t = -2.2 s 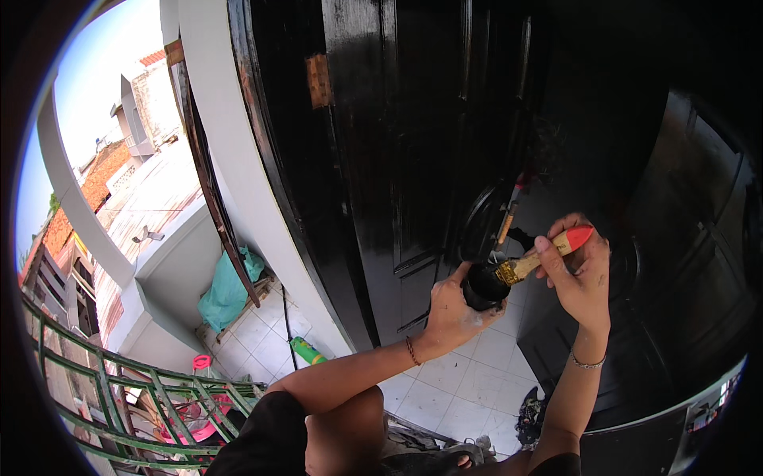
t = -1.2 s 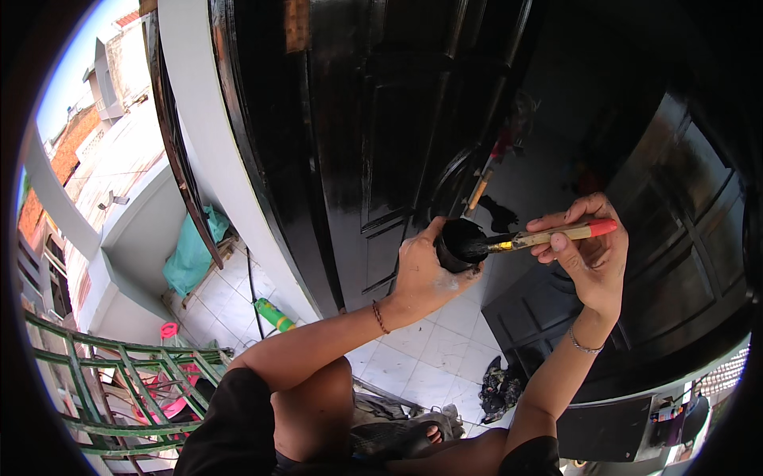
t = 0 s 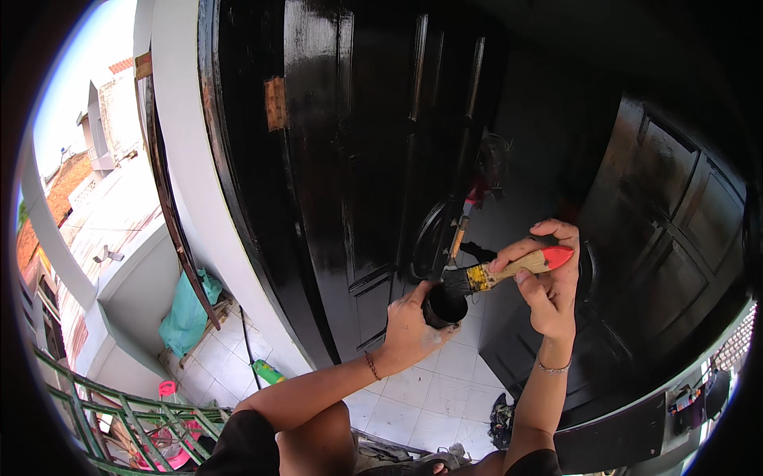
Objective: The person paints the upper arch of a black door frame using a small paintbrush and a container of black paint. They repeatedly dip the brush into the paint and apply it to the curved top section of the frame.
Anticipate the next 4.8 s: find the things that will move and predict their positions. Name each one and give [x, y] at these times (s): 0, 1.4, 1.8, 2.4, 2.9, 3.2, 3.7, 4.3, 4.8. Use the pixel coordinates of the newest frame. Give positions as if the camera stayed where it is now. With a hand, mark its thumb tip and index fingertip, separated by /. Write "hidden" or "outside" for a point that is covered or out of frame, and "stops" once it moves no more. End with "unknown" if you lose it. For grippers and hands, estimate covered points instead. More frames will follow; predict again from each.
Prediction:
wooden paintbrush with red tip: [508, 269] [505, 274] [493, 267] [511, 273] [490, 259] [502, 254] [498, 260] outside outside
small black paint container: [445, 306] [448, 295] [437, 291] [436, 291] [442, 296] [438, 294] [427, 274] [465, 319] [478, 328]
left hand: [455, 319]/[440, 286] [460, 310]/[441, 276] [451, 305]/[431, 277] [454, 304]/[432, 280] [456, 311]/[436, 279] [454, 308]/[434, 277] [445, 285]/[421, 261] [474, 336]/[456, 305] [487, 338]/[465, 315]
right hand: [521, 278]/[528, 230] [517, 266]/[534, 231] [496, 265]/[507, 238] [513, 278]/[533, 246] [496, 240]/[507, 221] [512, 247]/[525, 219] [505, 276]/[523, 273] outside outside

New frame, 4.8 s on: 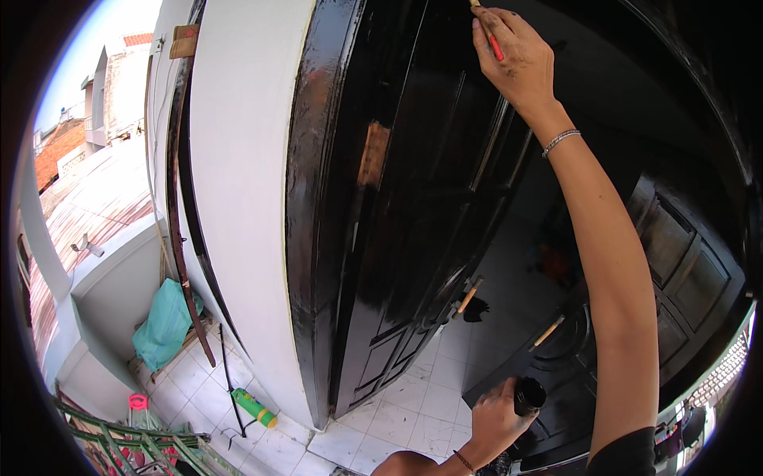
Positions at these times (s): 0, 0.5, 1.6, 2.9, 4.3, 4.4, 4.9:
wooden paintbrush with red tip: [479, 12] [515, 19] [513, 31] outside [525, 12] [543, 31] [560, 50]
small black paint container: [528, 396] [524, 396] [517, 396] [518, 398] [510, 395] [507, 393] [495, 391]
left hand: [535, 404]/[518, 387] [531, 406]/[515, 386] [524, 402]/[507, 385] [525, 406]/[510, 387] [521, 401]/[504, 381] [519, 398]/[500, 379] [506, 395]/[485, 373]
right hand: [481, 21]/[481, 13] [503, 27]/[503, 16] [510, 34]/[505, 23] [487, 8]/outside [521, 25]/[517, 14] [532, 38]/[529, 27] [550, 53]/[553, 40]

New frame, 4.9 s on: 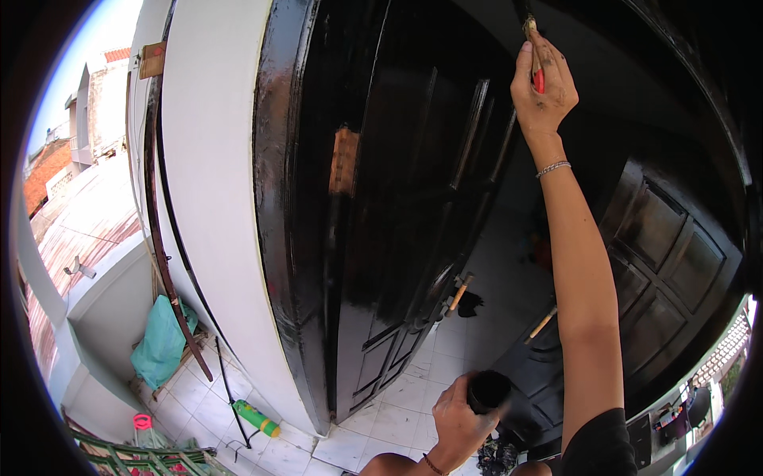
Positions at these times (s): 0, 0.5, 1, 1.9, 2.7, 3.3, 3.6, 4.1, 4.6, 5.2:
wooden paintbrush with red tip: [533, 38] [562, 98] [514, 77] [482, 28] [427, 23] [487, 39] [517, 19] [533, 40] [543, 49] [463, 16]
small black paint container: [488, 392] [457, 378] [413, 381] [377, 387] [368, 392] [376, 381] [379, 380] [373, 381] [376, 383] [383, 387]
left hand: [499, 395]/[477, 375] [475, 383]/[447, 364] [435, 381]/[409, 369] [401, 382]/[371, 372] [395, 387]/[364, 377] [398, 378]/[369, 367] [399, 377]/[370, 364] [394, 377]/[363, 366] [404, 381]/[363, 365] [412, 385]/[371, 369]
right hand: [522, 42]/[525, 28] [571, 113]/[567, 107] [509, 94]/[509, 79] [448, 35]/[491, 23] [419, 36]/[432, 20] [487, 52]/[494, 38] [516, 32]/[521, 16] [524, 49]/[531, 37] [535, 60]/[548, 51] [455, 34]/[462, 16]

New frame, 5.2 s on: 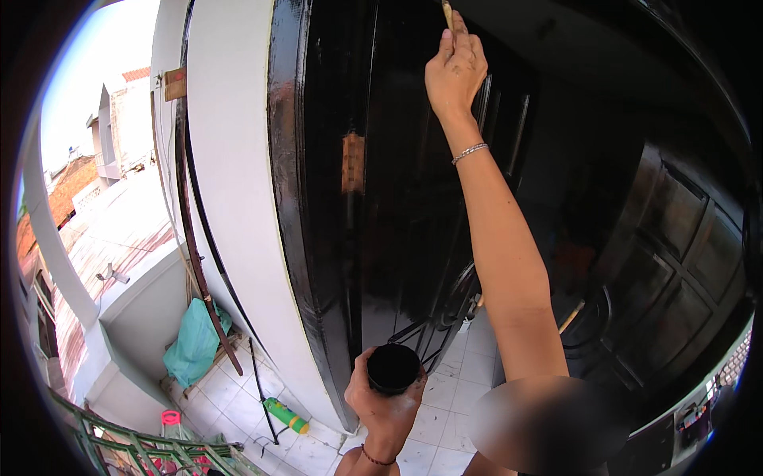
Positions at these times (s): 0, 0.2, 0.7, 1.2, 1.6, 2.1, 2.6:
wooden paintbrush with red tip: [448, 14] [528, 31] [412, 9] [499, 17] [429, 8] [499, 19] [497, 20]
right hand: [443, 32]/[449, 14] [512, 42]/[530, 30] [416, 28]/[423, 8] [481, 30]/[502, 19] [438, 26]/[440, 4] [484, 26]/[506, 18] [491, 32]/[497, 20]

